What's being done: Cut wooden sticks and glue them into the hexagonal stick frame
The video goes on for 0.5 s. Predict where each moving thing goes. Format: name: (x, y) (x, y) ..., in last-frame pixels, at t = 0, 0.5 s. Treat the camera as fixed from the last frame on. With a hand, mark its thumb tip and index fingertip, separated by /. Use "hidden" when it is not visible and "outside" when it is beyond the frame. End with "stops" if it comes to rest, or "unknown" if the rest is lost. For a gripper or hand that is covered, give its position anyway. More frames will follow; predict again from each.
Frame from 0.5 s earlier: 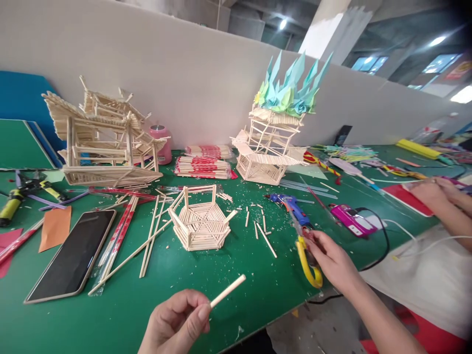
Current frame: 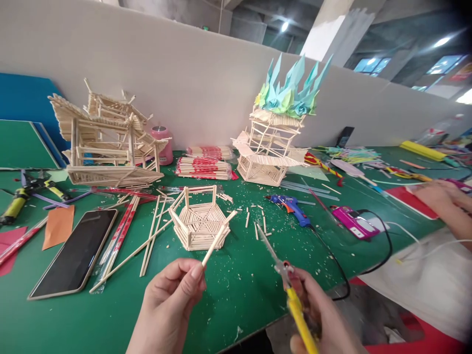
red and yellow scissors: (289, 285) (246, 298)
short wooden stick: (218, 241) (229, 254)
left hand: (201, 265)/(202, 272) (211, 269)/(211, 274)
right hand: (285, 317)/(285, 269) (254, 353)/(255, 276)

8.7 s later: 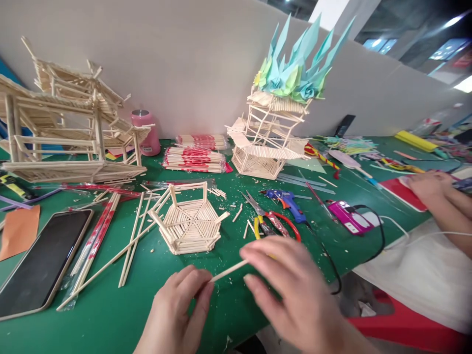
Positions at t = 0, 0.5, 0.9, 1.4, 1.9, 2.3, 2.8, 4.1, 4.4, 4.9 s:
short wooden stick: (227, 272) (208, 292) (209, 310) (216, 272) (206, 284) (194, 272) (191, 240) (188, 238) (187, 238) (198, 237)
left hand: (208, 284)/(215, 289) (184, 297)/(194, 305) (194, 306)/(191, 317) (161, 275)/(164, 265) (190, 277)/(194, 282) (186, 280)/(191, 275) (171, 249)/(172, 229) (178, 237)/(182, 242) stops
right hand: (253, 271)/(243, 252) (206, 290)/(211, 306) (205, 319)/(220, 341) (223, 273)/(214, 278) (199, 287)/(195, 276) (194, 273)/(190, 275) (201, 234)/(199, 244) (197, 233)/(195, 242) (197, 234)/(195, 242) (212, 244)/(210, 221)

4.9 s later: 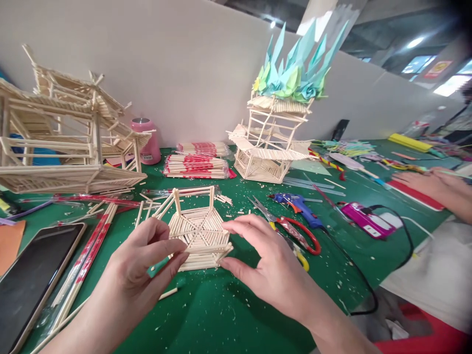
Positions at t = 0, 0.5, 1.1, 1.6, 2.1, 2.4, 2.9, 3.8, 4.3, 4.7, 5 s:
right hand: (224, 256)/(220, 228) (226, 249)/(218, 243) (225, 248)/(217, 246) (224, 248)/(218, 246) (225, 252)/(216, 246) (224, 248)/(216, 248) (223, 248)/(216, 248) (223, 248)/(215, 248) (224, 250)/(216, 249) (221, 248)/(213, 245) (220, 248)/(212, 250)

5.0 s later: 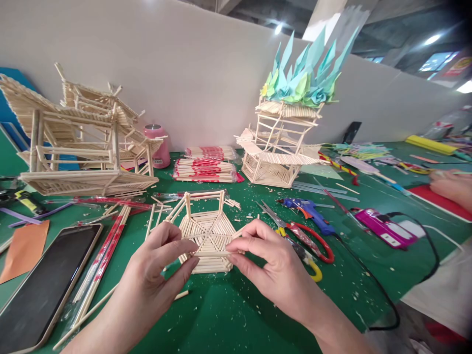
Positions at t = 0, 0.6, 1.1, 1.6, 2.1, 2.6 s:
short wooden stick: (214, 254) (213, 254) (213, 254) (212, 254) (213, 253) (251, 275)
long wooden stick: (100, 305) (100, 305) (100, 305) (100, 305) (100, 305) (131, 268)
left hand: (191, 255)/(200, 257) (192, 254)/(198, 259) (194, 253)/(200, 258) (191, 252)/(200, 260) (147, 258)/(151, 242) (152, 239)/(145, 249)
right hand: (232, 253)/(224, 255) (232, 251)/(225, 253) (232, 251)/(226, 254) (232, 251)/(224, 256) (237, 249)/(230, 251) (274, 275)/(267, 271)

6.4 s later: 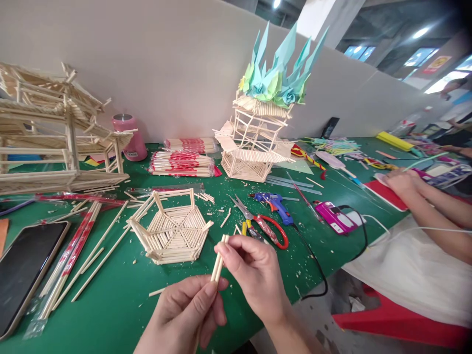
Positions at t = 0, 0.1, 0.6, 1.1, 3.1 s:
red and yellow scissors: (255, 220) (255, 220) (255, 220) (255, 220) (271, 231)
long wooden stick: hidden (208, 306) (210, 313) (213, 314) (198, 294)
right hand: (219, 244)/(222, 265) (221, 240)/(223, 260) (224, 237)/(224, 255) (225, 237)/(227, 258) (280, 228)/(278, 224)

